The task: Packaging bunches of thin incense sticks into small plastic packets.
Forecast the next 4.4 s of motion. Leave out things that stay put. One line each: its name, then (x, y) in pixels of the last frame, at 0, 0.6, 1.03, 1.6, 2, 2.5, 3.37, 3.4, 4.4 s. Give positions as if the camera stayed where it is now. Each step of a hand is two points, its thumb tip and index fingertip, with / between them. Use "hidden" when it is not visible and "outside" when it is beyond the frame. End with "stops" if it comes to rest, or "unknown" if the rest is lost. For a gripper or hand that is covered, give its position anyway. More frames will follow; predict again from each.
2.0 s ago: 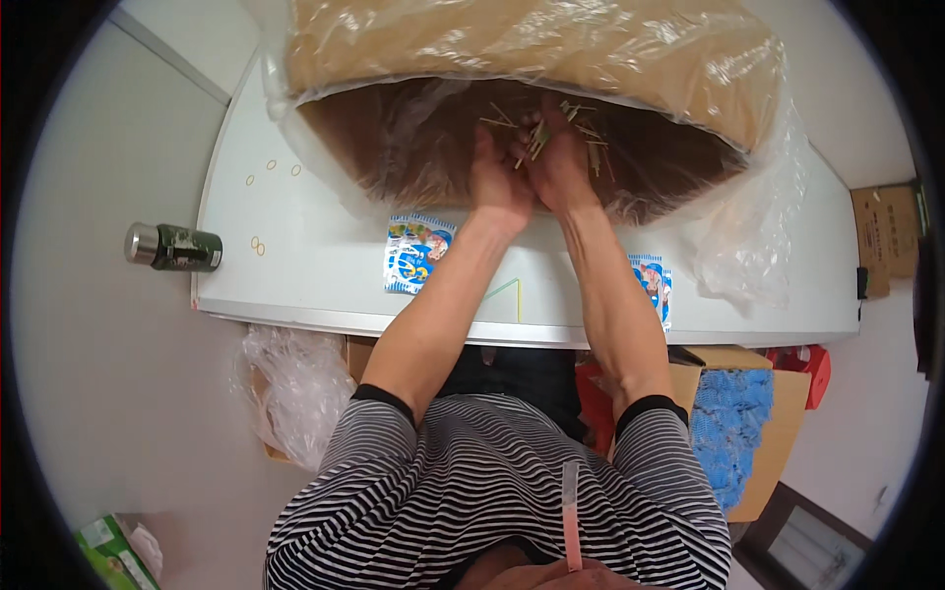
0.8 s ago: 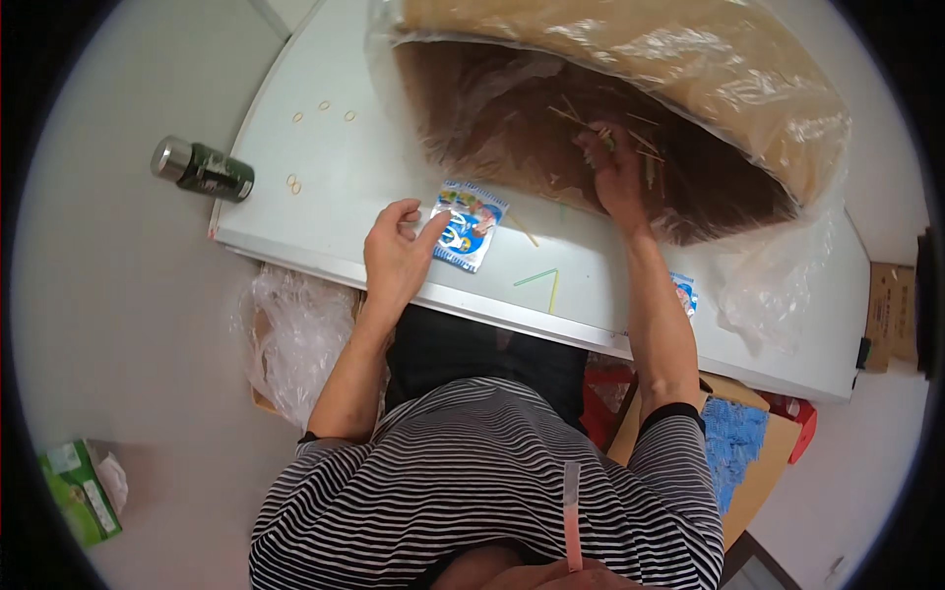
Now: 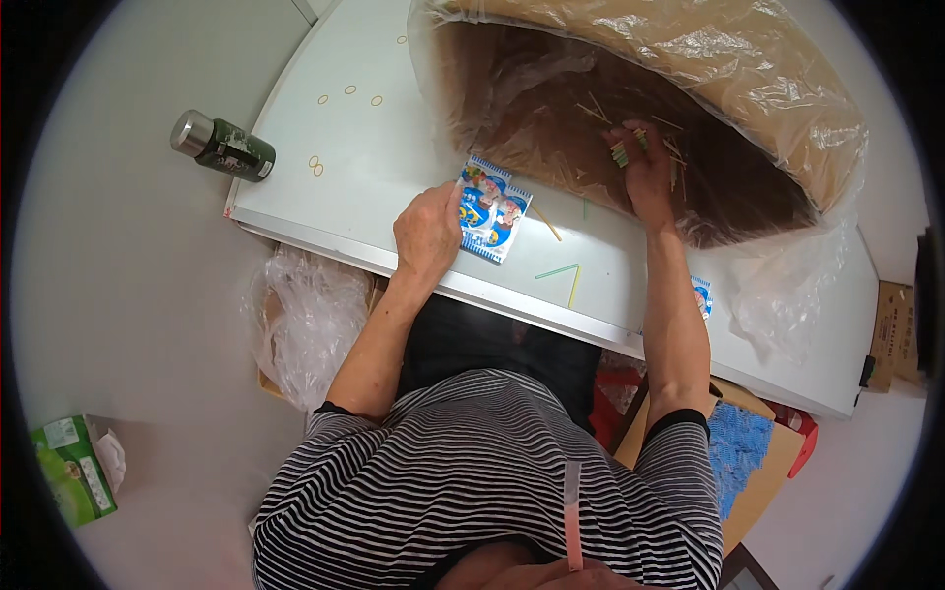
bunch of thin colored sticks: (628, 146) (631, 146) (656, 161) (673, 188) (650, 167) (640, 155) (609, 194) (609, 194) (608, 211)
small blue and white packet: (478, 205) (481, 209) (484, 200) (455, 181) (486, 201) (511, 195) (558, 226) (558, 226) (571, 247)
left hand: (464, 194)/(457, 189) (471, 198)/(460, 201) (468, 193)/(460, 175) (442, 173)/(454, 174) (469, 182)/(482, 186) (502, 180)/(510, 181) (557, 216)/(556, 223) (556, 218)/(554, 226) (567, 240)/(566, 249)
right hand: (623, 135)/(621, 126) (637, 129)/(635, 120) (643, 155)/(642, 154) (676, 160)/(664, 162) (660, 129)/(654, 128) (629, 148)/(624, 145) (636, 164)/(628, 150) (636, 165)/(628, 151) (625, 184)/(611, 171)

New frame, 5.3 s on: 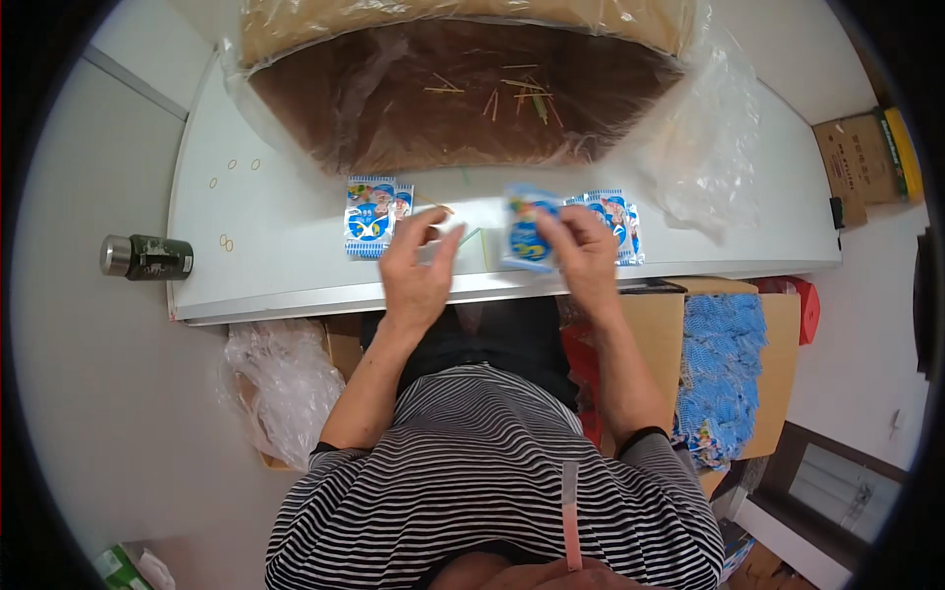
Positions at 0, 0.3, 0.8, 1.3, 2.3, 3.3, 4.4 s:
small blue and white packet: (532, 229) (596, 230) (604, 232) stops
bunch of thin colored sticks: hidden hidden hidden hidden (549, 91) (534, 92) (577, 115)
left hand: (454, 232)/(439, 212) (369, 216)/(337, 211) (500, 122)/(484, 124) (514, 108)/(503, 105) (510, 93)/(517, 96) (445, 85)/(452, 76) (517, 84)/(511, 69)
right hand: (542, 224)/(543, 225) (604, 214)/(614, 217) (552, 110)/(567, 111) (544, 102)/(550, 88) (545, 87)/(540, 100) (525, 91)/(519, 96) (584, 88)/(566, 102)

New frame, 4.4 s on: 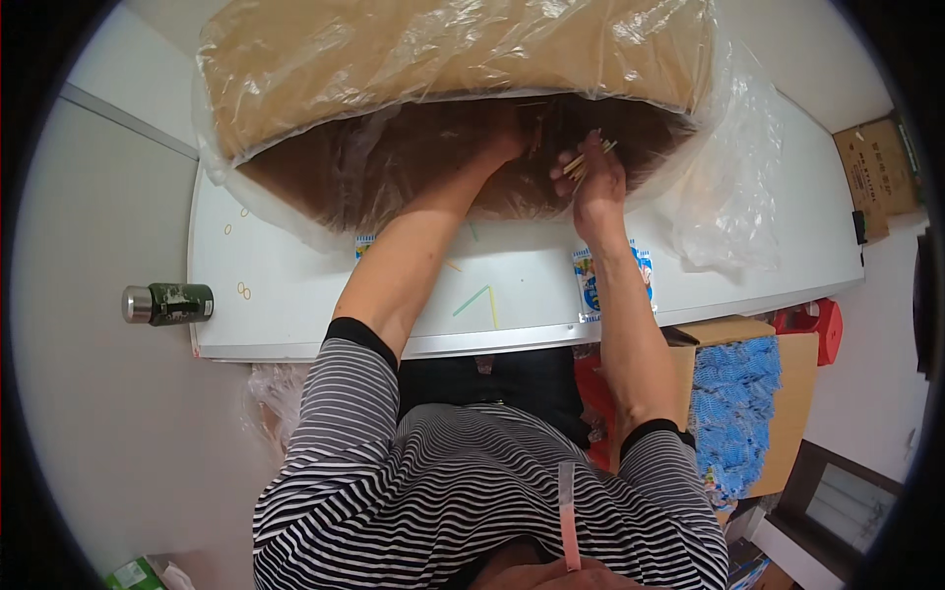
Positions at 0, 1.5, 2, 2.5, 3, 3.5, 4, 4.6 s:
bunch of thin colored sticks: (585, 159) (547, 118) (531, 127) (573, 150) (568, 175) (581, 186) (567, 184) (566, 185)
left hand: (523, 121)/(516, 103) (515, 133)/(523, 123) (505, 142)/(518, 134) (505, 115)/(506, 110) (505, 103)/(504, 90) (506, 113)/(513, 96) (479, 112)/(480, 104) (484, 97)/(475, 59)
right hand: (591, 129)/(573, 145) (521, 111)/(520, 122) (508, 124)/(503, 124) (571, 135)/(562, 132) (582, 152)/(563, 152) (571, 155)/(559, 169) (564, 155)/(552, 170) (562, 157)/(552, 171)

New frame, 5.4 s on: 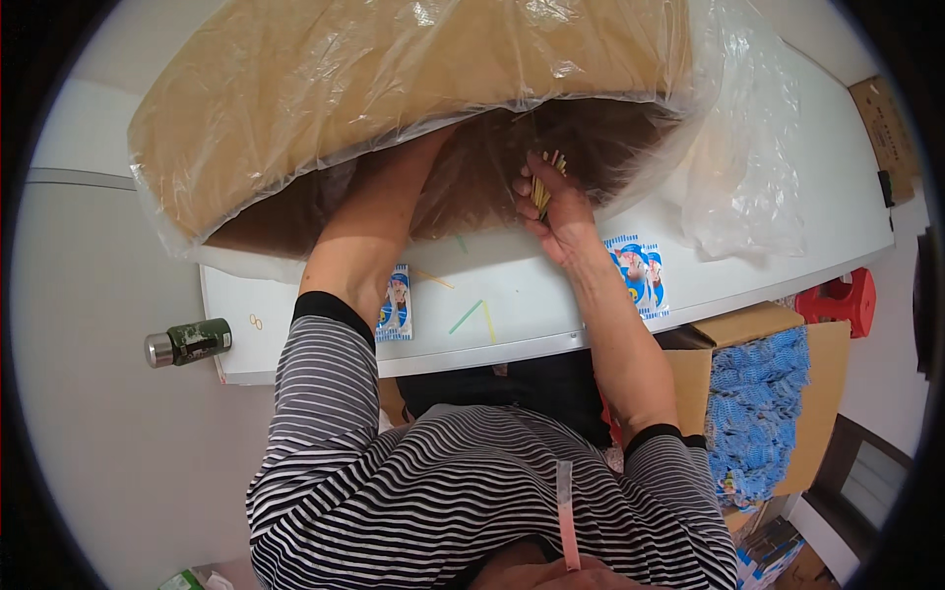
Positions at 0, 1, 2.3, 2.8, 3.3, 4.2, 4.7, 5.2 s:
bunch of thin colored sticks: (546, 183) (546, 192) (547, 198) (549, 202) (537, 203) (464, 188) (458, 171) (465, 156)
left hand: (486, 80)/(472, 38) (526, 96)/(519, 78) (531, 106)/(525, 107) (548, 116)/(548, 91) (447, 102)/(458, 102) (452, 176)/(446, 181) (437, 174)/(434, 164) (361, 224)/(354, 214)
right hand: (533, 156)/(529, 173) (537, 161)/(529, 179) (539, 169)/(533, 187) (548, 170)/(535, 184) (536, 171)/(521, 182) (458, 156)/(442, 154) (459, 141)/(443, 140) (447, 159)/(446, 147)

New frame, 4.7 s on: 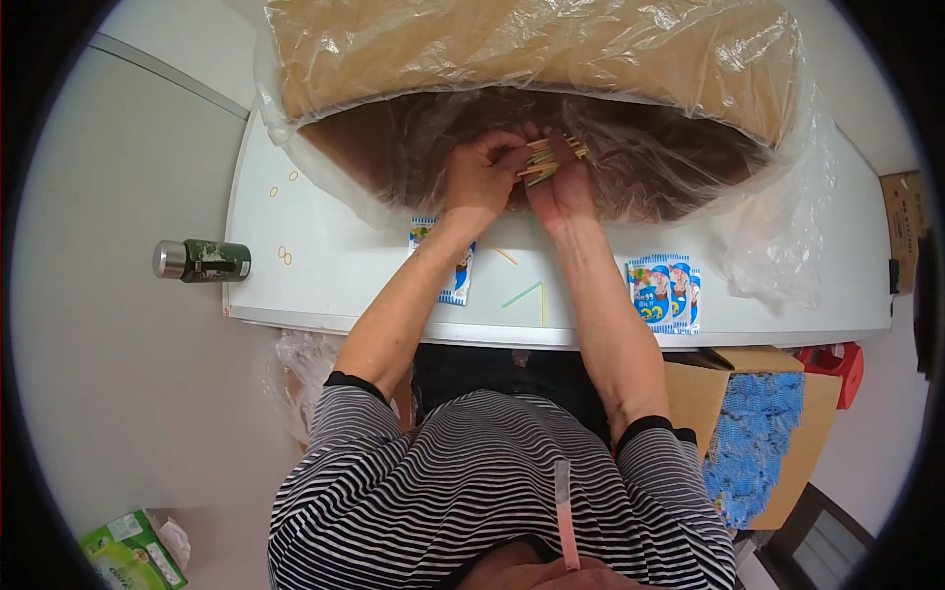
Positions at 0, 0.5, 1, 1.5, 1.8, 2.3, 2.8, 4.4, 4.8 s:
bunch of thin colored sticks: (549, 158) (558, 147) (565, 151) (561, 153) (568, 156) (566, 156) (559, 175) (555, 157) (547, 156)
small blue and white packet: (433, 258) (433, 258) (433, 258) (427, 257) (413, 258) (473, 230) (504, 213) (529, 226) (528, 212)
left hand: (531, 154)/(530, 144) (453, 176)/(445, 166) (422, 252)/(396, 246) (420, 249)/(415, 260) (400, 251)/(394, 248) (465, 224)/(466, 240) (502, 204)/(508, 206) (527, 214)/(535, 229) (525, 202)/(532, 211)
right hand: (556, 132)/(541, 126) (541, 144)/(542, 133) (550, 152)/(543, 144) (548, 156)/(544, 148) (559, 142)/(560, 133) (574, 138)/(573, 126) (567, 156)/(564, 145) (574, 136)/(560, 126) (557, 142)/(546, 131)

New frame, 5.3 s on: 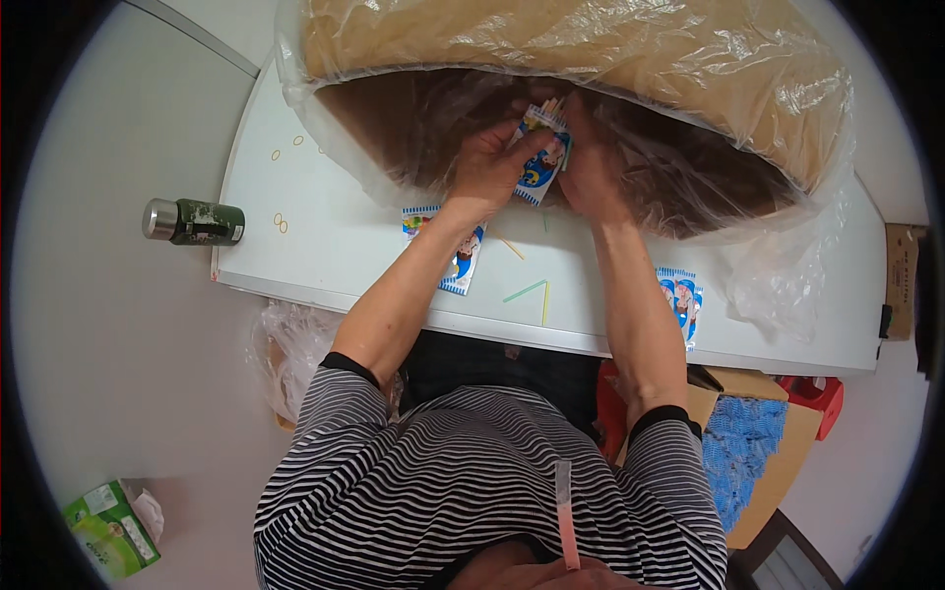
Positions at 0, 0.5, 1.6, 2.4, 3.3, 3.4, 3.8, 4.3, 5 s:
bunch of thin colored sticks: (549, 112) (505, 98) hidden hidden hidden hidden hidden hidden hidden
small blue and white packet: (540, 155) (505, 151) (607, 277) (652, 293) hidden hidden hidden hidden hidden
stack of blue and white packets: (678, 307) (678, 307) (678, 307) (657, 298) (661, 293) (661, 295) (668, 305) (693, 552) (671, 527)
left hand: (545, 137)/(550, 131) (503, 127)/(511, 123) (586, 286)/(587, 268) (634, 329)/(638, 307) (643, 306)/(657, 265) (641, 303)/(657, 265) (642, 297)/(658, 275) (671, 536)/(698, 533) (659, 517)/(682, 521)
right hand: (573, 97)/(537, 93) (587, 137)/(574, 136) (609, 285)/(610, 278) (636, 290)/(687, 292) (646, 312)/(674, 272) (646, 311)/(669, 273) (649, 315)/(670, 283) (677, 547)/(707, 541) (660, 526)/(681, 524)

